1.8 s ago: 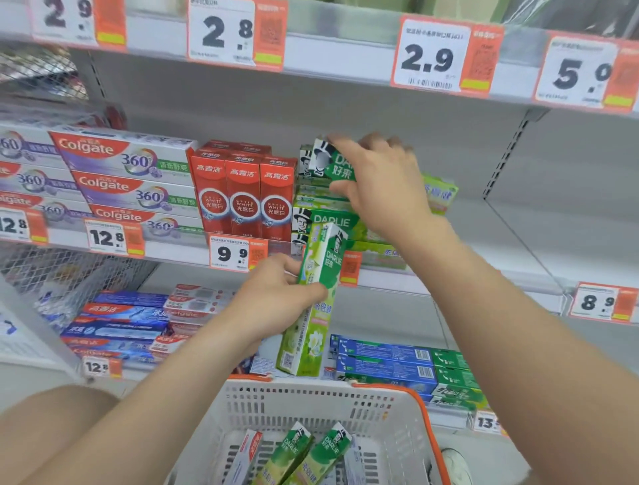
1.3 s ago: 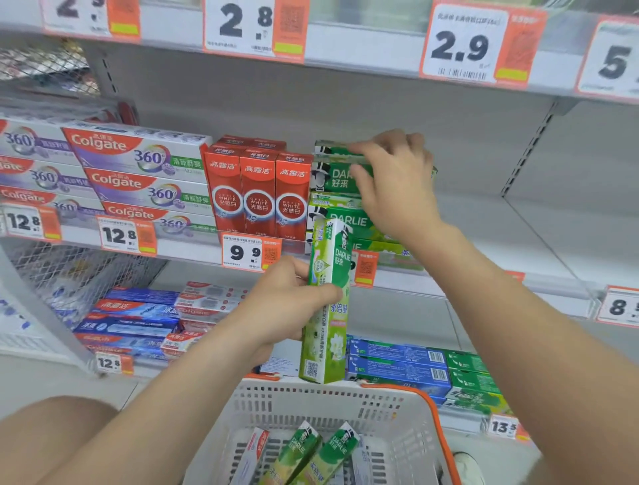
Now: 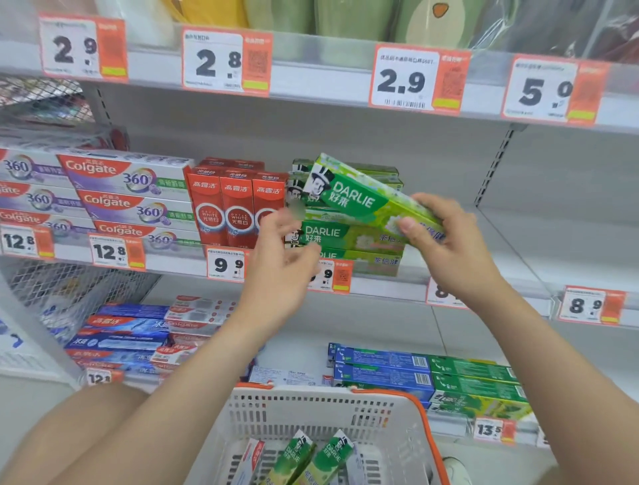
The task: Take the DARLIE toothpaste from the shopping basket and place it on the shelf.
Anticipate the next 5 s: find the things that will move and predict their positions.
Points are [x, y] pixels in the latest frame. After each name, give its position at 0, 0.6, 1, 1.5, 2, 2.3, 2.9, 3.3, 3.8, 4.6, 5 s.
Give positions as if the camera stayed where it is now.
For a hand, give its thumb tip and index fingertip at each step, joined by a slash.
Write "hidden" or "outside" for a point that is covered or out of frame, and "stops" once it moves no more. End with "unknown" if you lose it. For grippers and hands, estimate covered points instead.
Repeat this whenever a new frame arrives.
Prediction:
green DARLIE toothpaste box: [373, 202] [349, 200] [347, 195] [344, 190] stops
green DARLIE toothpaste box: [323, 464] [323, 464] [323, 464] [323, 464] [328, 463] [331, 470] [348, 359] [358, 287] [370, 230] [345, 206] [354, 207]
green DARLIE toothpaste box: [287, 462] [287, 462] [287, 462] [287, 462] [287, 468] [303, 469] [349, 414] [310, 359] [293, 325] [296, 310] [315, 275]
white shopping basket with orange rim: [310, 450] [310, 450] [310, 450] outside outside outside [314, 421] stops
left hand: [313, 243]/[300, 214] [311, 269]/[315, 219] [311, 273]/[314, 223] [307, 389]/[309, 389] outside/[290, 438] outside/[297, 479] [343, 387]/[336, 370] [313, 269]/[336, 298] [296, 239]/[302, 272] [282, 236]/[296, 260] [270, 225]/[292, 246]
right hand: [401, 220]/[399, 203] [369, 195]/[386, 182] [362, 197]/[389, 178] [325, 385]/[332, 386] [343, 404]/[343, 399] [347, 389]/[345, 392] [361, 334]/[370, 348] [335, 277]/[360, 272] [357, 257]/[383, 221] [361, 217]/[346, 180] [318, 319]/[323, 262]

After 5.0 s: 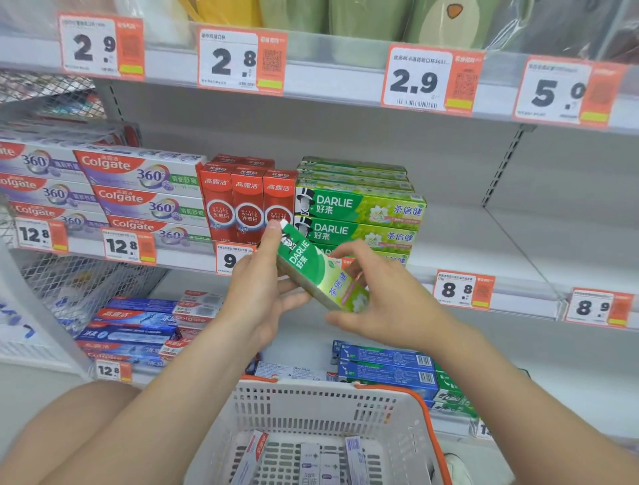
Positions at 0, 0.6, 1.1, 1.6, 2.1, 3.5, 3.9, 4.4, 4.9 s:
green DARLIE toothpaste box: [324, 272] [351, 236] [365, 168] [374, 178] [365, 178] stops
left hand: [281, 222]/[301, 243] [283, 207]/[292, 215] [312, 175]/[300, 137] [306, 181]/[309, 152] [303, 184]/[300, 151] [302, 224]/[289, 218] [304, 232]/[289, 236] [299, 186]/[289, 172] [304, 183]/[289, 169]
right hand: [327, 315]/[332, 260] [393, 227]/[396, 208] [404, 175]/[437, 158] [416, 195]/[441, 165] [418, 209]/[421, 193] [406, 240]/[409, 222] [404, 240]/[411, 220] [420, 210]/[418, 195] [422, 201]/[419, 191]

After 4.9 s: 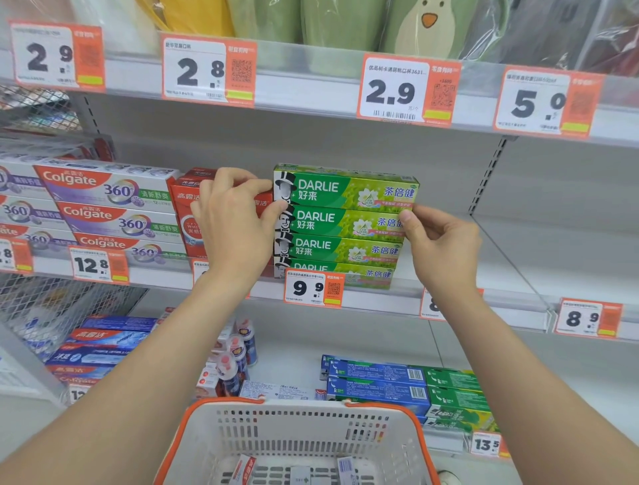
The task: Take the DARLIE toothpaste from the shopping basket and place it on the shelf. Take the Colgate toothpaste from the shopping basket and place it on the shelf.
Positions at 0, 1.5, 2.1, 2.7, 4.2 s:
white and purple Colgate toothpaste box: [346, 472] [346, 472] [346, 472] [346, 472] outside
white and purple Colgate toothpaste box: [321, 481] [321, 481] [321, 481] [321, 481] outside
white and purple Colgate toothpaste box: [301, 476] [301, 476] [301, 476] [301, 476] outside
white and purple Colgate toothpaste box: [243, 472] [243, 472] [243, 472] outside outside
white shopping basket with orange rim: [300, 458] outside outside outside outside
left hand: [282, 196]/[267, 182] [329, 479]/[331, 448] outside outside outside
right hand: [405, 214]/[402, 203] [421, 481]/[415, 475] outside outside outside

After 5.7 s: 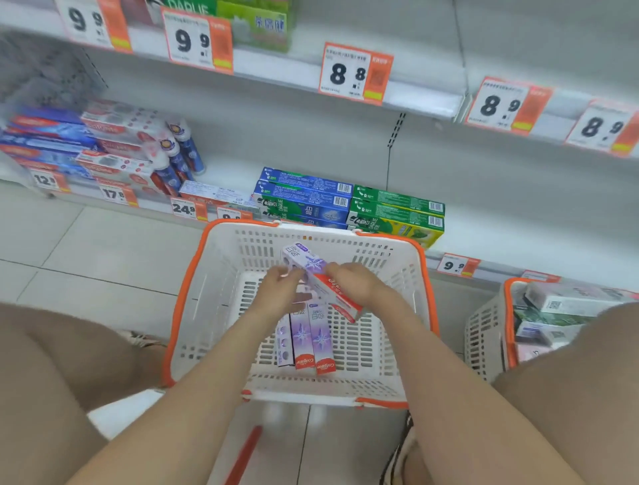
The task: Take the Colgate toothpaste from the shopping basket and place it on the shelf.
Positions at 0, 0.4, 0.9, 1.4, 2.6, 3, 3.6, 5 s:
white and purple Colgate toothpaste box: [321, 282] [328, 221] [333, 181] outside outside stops
white and purple Colgate toothpaste box: [321, 336] [321, 336] [321, 336] [321, 336] [321, 336] [321, 336] [342, 335] [415, 85]
white and purple Colgate toothpaste box: [302, 333] [302, 333] [302, 333] [302, 333] [302, 333] [314, 343] [319, 334] [361, 104]
white shopping basket with orange rim: [305, 315] [305, 315] [305, 315] [305, 315] [320, 316] [318, 316] [315, 316] [317, 271]
left hand: [306, 271]/[299, 271] [337, 224]/[345, 211] [327, 213]/[330, 190] [315, 70]/[291, 23] [331, 301]/[320, 291] [346, 318]/[321, 282] [341, 304]/[333, 297] [363, 47]/[354, 67]
right hand: [326, 264]/[329, 290] [329, 227]/[330, 223] [363, 192]/[366, 166] [430, 33]/outside [365, 254]/[361, 256] [360, 249]/[359, 249] [345, 237]/[339, 238] [390, 88]/[356, 84]

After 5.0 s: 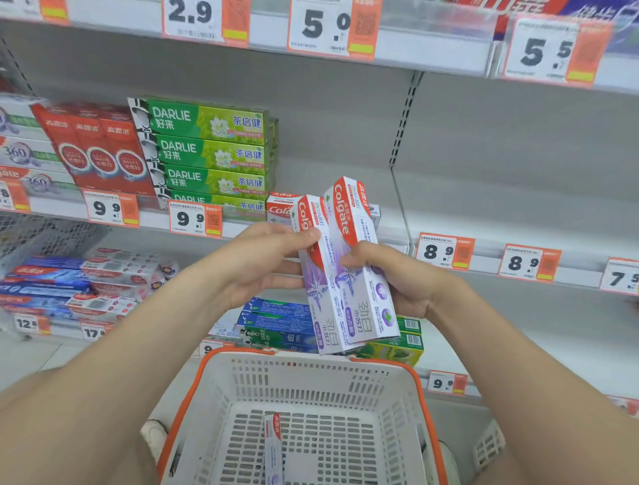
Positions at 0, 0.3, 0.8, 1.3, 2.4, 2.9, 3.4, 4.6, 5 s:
white and purple Colgate toothpaste box: [361, 260] [368, 219] [325, 170] [317, 192] [323, 194] stops
white and purple Colgate toothpaste box: [321, 275] [308, 261] [265, 274] [284, 259] [330, 175] [326, 185] stops
white and purple Colgate toothpaste box: [273, 451] [273, 451] [273, 451] [273, 451] [273, 451] [273, 451] [273, 451] [286, 459] [308, 399]
white shopping basket with orange rim: [302, 435] [302, 435] [302, 435] [302, 435] [302, 435] [302, 435] [302, 435] [298, 467] [293, 429]
left hand: [319, 235]/[315, 241] [311, 217]/[300, 224] [285, 238]/[274, 238] [289, 222]/[285, 223] [301, 257]/[303, 203] [303, 257]/[304, 203] [314, 260]/[311, 226] [274, 482]/[279, 475] [281, 377]/[298, 379]
right hand: [341, 266]/[317, 258] [345, 222]/[351, 212] [344, 189]/[332, 158] [318, 187]/[314, 181] [323, 172]/[318, 153] [321, 179]/[320, 177] [381, 209]/[376, 204] [352, 395]/[344, 396] [350, 412]/[319, 357]

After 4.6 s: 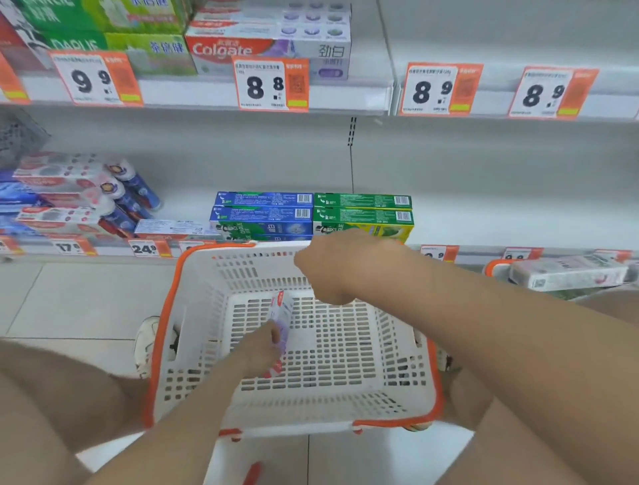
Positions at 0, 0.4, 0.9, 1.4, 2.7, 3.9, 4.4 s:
white and purple Colgate toothpaste box: [278, 333] [269, 277] [212, 125] [280, 9] outside stops
white shopping basket with orange rim: [297, 338] [292, 308] stops
left hand: [271, 351]/[274, 346] [246, 259]/[266, 259] [163, 68]/[187, 88] [250, 123]/[258, 142] [201, 108]/[189, 46] [225, 99]/[181, 26] [223, 101]/[181, 32]
right hand: [327, 269]/[318, 270] [323, 284]/[287, 234] [213, 128]/[216, 144] outside [268, 2]/outside [341, 40]/outside [344, 39]/outside

